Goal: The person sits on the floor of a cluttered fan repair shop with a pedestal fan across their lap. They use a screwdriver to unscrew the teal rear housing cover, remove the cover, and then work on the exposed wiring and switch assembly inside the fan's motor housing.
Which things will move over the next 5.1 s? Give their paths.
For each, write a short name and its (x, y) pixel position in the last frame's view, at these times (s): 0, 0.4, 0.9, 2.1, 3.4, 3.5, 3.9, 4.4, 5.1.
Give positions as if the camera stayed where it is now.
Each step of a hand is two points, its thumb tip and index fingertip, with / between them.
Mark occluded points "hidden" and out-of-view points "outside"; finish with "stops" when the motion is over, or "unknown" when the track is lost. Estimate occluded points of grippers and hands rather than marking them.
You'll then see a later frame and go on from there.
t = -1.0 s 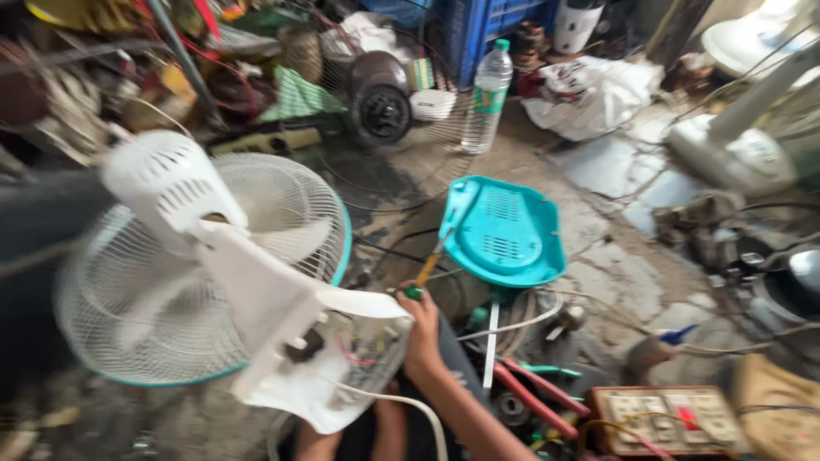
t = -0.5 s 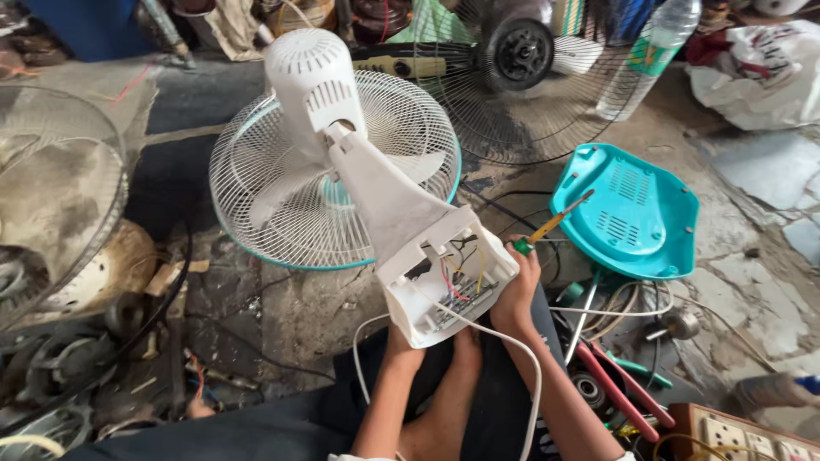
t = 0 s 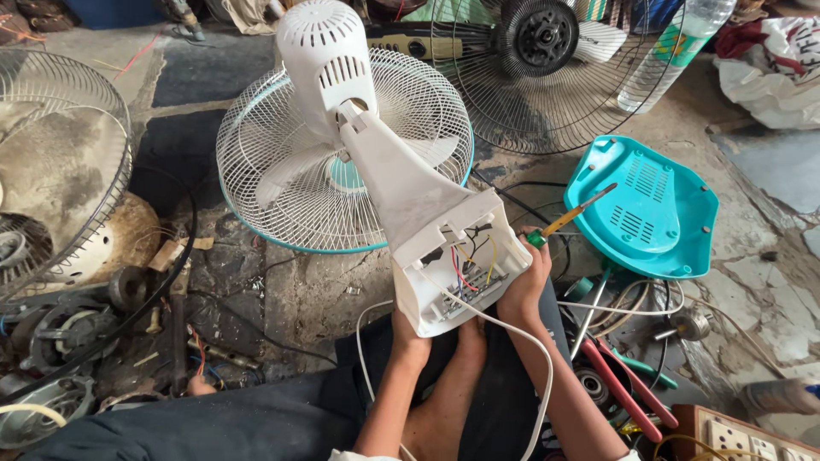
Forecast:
yellow screwdriver with green cap: (566, 216) (568, 217) (564, 217) (560, 217) (563, 218) (563, 217) (564, 217) (563, 216) (529, 202)
left hand: (407, 278)/(419, 264) (396, 284)/(408, 266) (407, 278)/(421, 261) (423, 279)/(431, 261) (415, 272)/(427, 256) (407, 273)/(419, 257) (393, 282)/(402, 262) stops
right hand: (526, 242)/(524, 234) (526, 241)/(523, 233) (522, 240)/(519, 235) (522, 245)/(519, 238) (525, 245)/(521, 237) (525, 244)/(521, 237) (525, 244)/(521, 236) (524, 243)/(520, 237) (516, 241)/(490, 233)

